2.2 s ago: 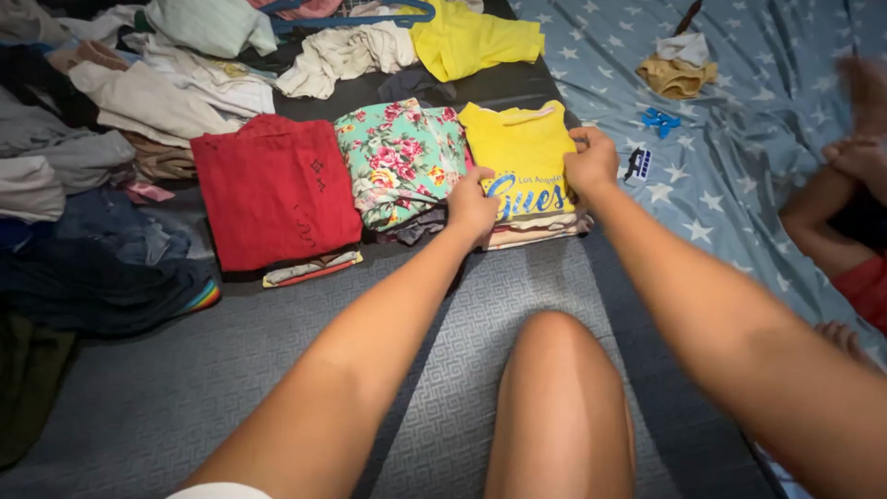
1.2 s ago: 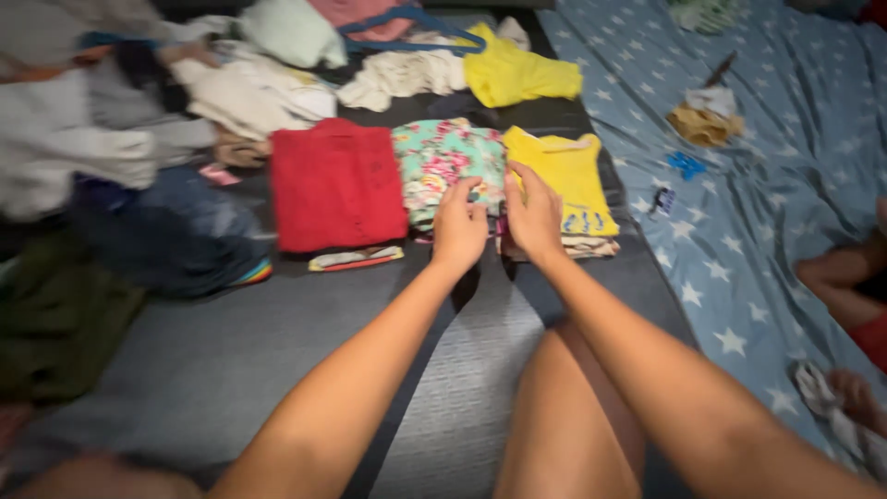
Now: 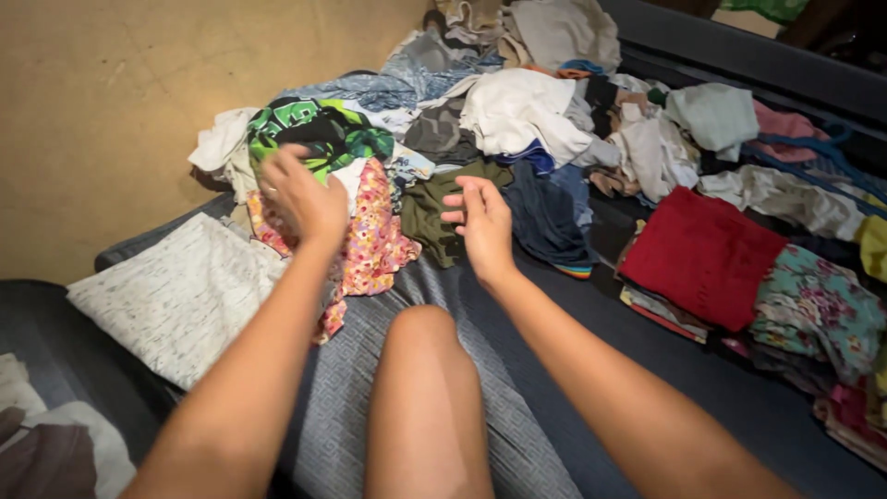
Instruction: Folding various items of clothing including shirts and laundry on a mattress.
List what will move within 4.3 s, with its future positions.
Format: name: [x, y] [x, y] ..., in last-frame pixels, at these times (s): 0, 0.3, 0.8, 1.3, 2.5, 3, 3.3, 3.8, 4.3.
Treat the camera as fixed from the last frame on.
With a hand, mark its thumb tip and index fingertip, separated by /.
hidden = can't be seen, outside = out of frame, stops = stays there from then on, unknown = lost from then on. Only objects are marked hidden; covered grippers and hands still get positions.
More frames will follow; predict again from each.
green and black printed jersey: [319, 136] [315, 136] [341, 150] [432, 241] [520, 347] [631, 314] [629, 370] [613, 359] [621, 386]
black sock: hidden hidden [413, 192] [538, 214] [394, 273] stops
left hand: [332, 180]/[305, 150] [316, 173]/[284, 146] [401, 227]/[397, 206] [516, 301]/[506, 279] [541, 307]/[516, 273] [519, 214]/[512, 198] [457, 254]/[432, 258] [494, 275]/[480, 250] [525, 312]/[520, 298]
right hand: [471, 184]/[457, 182] [450, 202]/[435, 202] [434, 196]/[441, 182] [550, 193]/[552, 193] [553, 379]/[560, 386] [848, 435]/[835, 433] [679, 472]/[691, 497] [704, 389]/[716, 361] [682, 426]/[683, 427]

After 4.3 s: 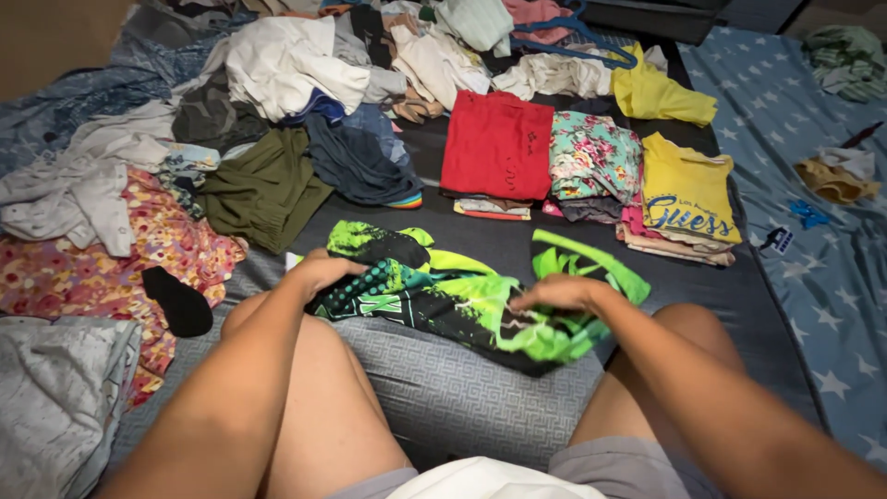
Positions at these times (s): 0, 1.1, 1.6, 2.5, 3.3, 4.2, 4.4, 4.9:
green and black printed jersey: [464, 294] [451, 258] [452, 263] [456, 278] [486, 262] [483, 330] [469, 330] [490, 297]
left hand: [362, 270]/[356, 258] [277, 184]/[263, 180] [391, 265]/[401, 262] [357, 278]/[361, 262] [392, 299]/[386, 287] [391, 238]/[374, 220] [403, 249]/[362, 219] [402, 178]/[390, 167]
right hand: [516, 301]/[522, 301] [535, 316]/[543, 306] [512, 329]/[530, 322] [557, 344]/[561, 317] [589, 300]/[580, 277] [586, 268]/[592, 253] [578, 291]/[582, 263] [641, 196]/[639, 203]

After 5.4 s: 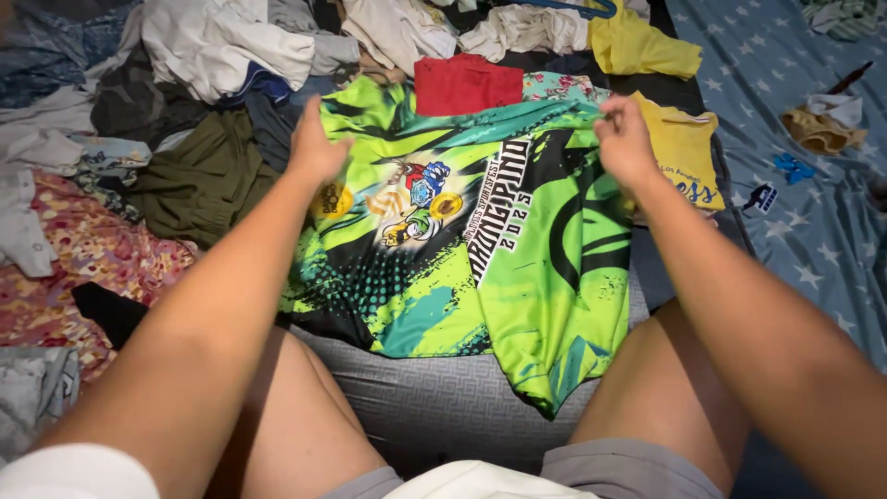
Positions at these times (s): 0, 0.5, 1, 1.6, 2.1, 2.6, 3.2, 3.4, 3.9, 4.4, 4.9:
green and black printed jersey: [464, 229] [465, 229] [457, 210] [452, 238] [437, 233] [435, 236] [445, 215] [447, 212] [435, 192] [443, 187] [449, 184]
left hand: [350, 138]/[317, 97] [327, 330]/[344, 290] [275, 281]/[298, 269] [274, 237]/[263, 236] [222, 234]/[207, 239] [271, 312]/[256, 269] [239, 218]/[225, 205] [230, 204]/[230, 195] [238, 126]/[245, 131] [266, 211]/[253, 209] [214, 134]/[210, 134]
right hand: [596, 123]/[604, 106] [528, 405]/[532, 356] [578, 297]/[549, 297] [464, 295]/[467, 291] [427, 314]/[421, 267] [527, 403]/[549, 376] [538, 285]/[540, 290] [567, 338]/[568, 328] [622, 172]/[601, 190] [616, 204]/[599, 211] [660, 171]/[673, 134]

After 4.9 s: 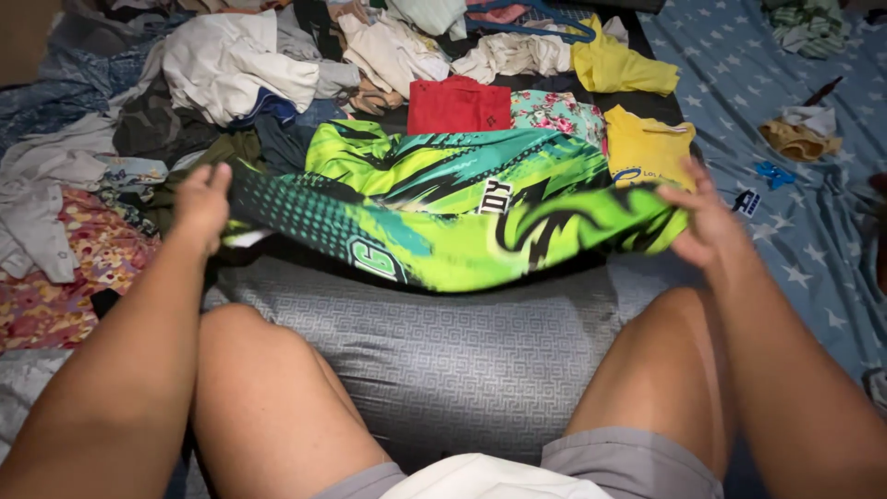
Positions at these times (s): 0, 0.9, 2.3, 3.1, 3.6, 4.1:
green and black printed jersey: [450, 211] [464, 190] [445, 287] [446, 279] [441, 293] [441, 286]
left hand: [225, 164]/[220, 164] [202, 171]/[204, 169] [207, 294]/[206, 283] [534, 378]/[540, 372] [391, 279]/[400, 272] [288, 238]/[277, 236]
right hand: [651, 198]/[662, 163] [709, 209]/[731, 178] [447, 389]/[444, 386] [637, 308]/[645, 301] [474, 273]/[472, 267] [340, 248]/[339, 257]

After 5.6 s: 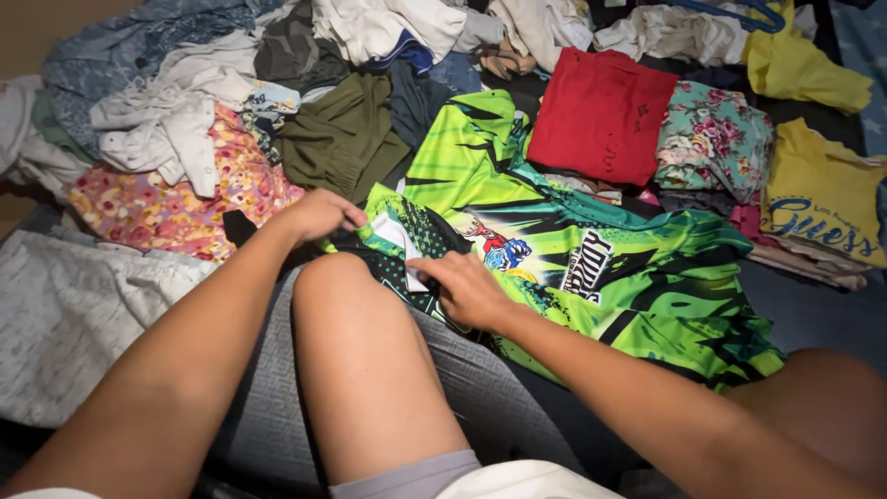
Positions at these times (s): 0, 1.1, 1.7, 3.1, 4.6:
green and black printed jersey: [541, 263] [547, 271] [544, 269] [545, 259] [526, 279]
left hand: [343, 220]/[364, 220] [324, 231]/[314, 238] [386, 214]/[365, 206] [466, 107]/[461, 85] [409, 170]/[379, 160]
right hand: [445, 289]/[409, 265] [468, 292]/[473, 265] [458, 262]/[460, 279] [676, 203]/[683, 208] [663, 295]/[665, 267]

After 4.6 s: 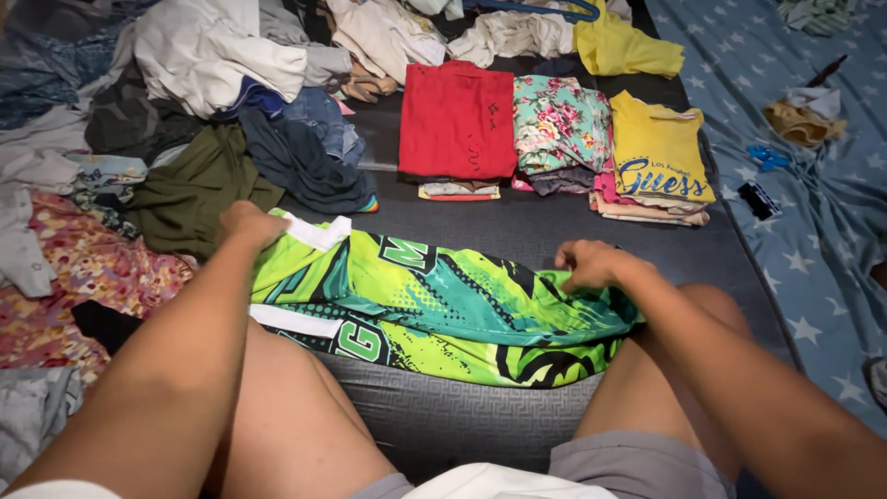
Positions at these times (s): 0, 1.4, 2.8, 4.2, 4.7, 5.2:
green and black printed jersey: [437, 305] [446, 262] [451, 269] [411, 273] [393, 279] [395, 270]
left hand: [292, 225]/[258, 222] [272, 282]/[234, 270] [330, 267]/[320, 240] [437, 251]/[440, 252] [419, 283]/[395, 258] [422, 228]/[401, 229]
right hand: [559, 288]/[556, 260] [489, 293]/[506, 253] [395, 268]/[411, 242] [512, 214]/[531, 190] [517, 255]/[529, 239] [515, 223]/[516, 209]

